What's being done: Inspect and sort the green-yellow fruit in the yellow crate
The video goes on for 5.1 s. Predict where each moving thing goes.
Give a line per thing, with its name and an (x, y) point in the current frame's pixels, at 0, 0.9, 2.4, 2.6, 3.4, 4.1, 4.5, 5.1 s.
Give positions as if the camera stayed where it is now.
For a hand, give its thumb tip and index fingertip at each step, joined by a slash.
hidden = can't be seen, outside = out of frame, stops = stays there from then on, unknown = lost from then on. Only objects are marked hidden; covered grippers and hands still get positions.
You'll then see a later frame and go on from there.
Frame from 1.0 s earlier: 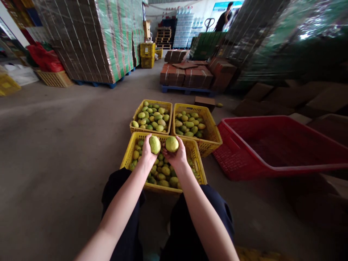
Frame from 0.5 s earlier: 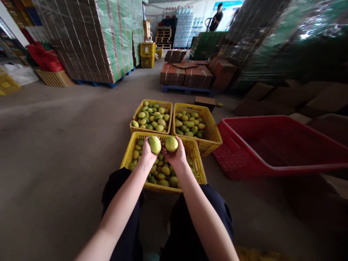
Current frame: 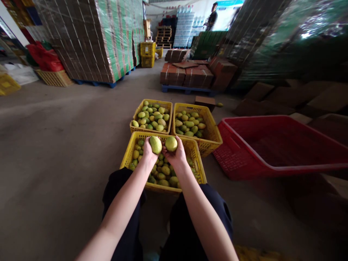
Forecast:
green-yellow mango: (171, 144) (171, 144) (170, 147) (169, 144) (167, 139) (166, 137) (166, 135) (158, 140)
left hand: (151, 137)/(155, 135) (149, 135)/(152, 136) (150, 135)/(156, 132) (153, 136)/(158, 133) (152, 136)/(158, 135) (153, 135)/(159, 133) (151, 132)/(158, 131) (144, 135)/(150, 136)
right hand: (175, 136)/(168, 139) (176, 137)/(170, 139) (173, 139)/(169, 140) (173, 136)/(172, 138) (168, 139)/(168, 132) (152, 145)/(159, 136) (150, 148)/(157, 135) (153, 149)/(159, 135)

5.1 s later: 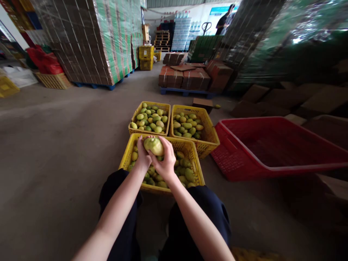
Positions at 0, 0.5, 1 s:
pale green-yellow mango: (154, 146) (165, 144) (164, 143)
green-yellow mango: (156, 142) (150, 146) (150, 142)
right hand: (151, 150)/(157, 136) (157, 142)/(163, 140) (152, 146)/(166, 138)

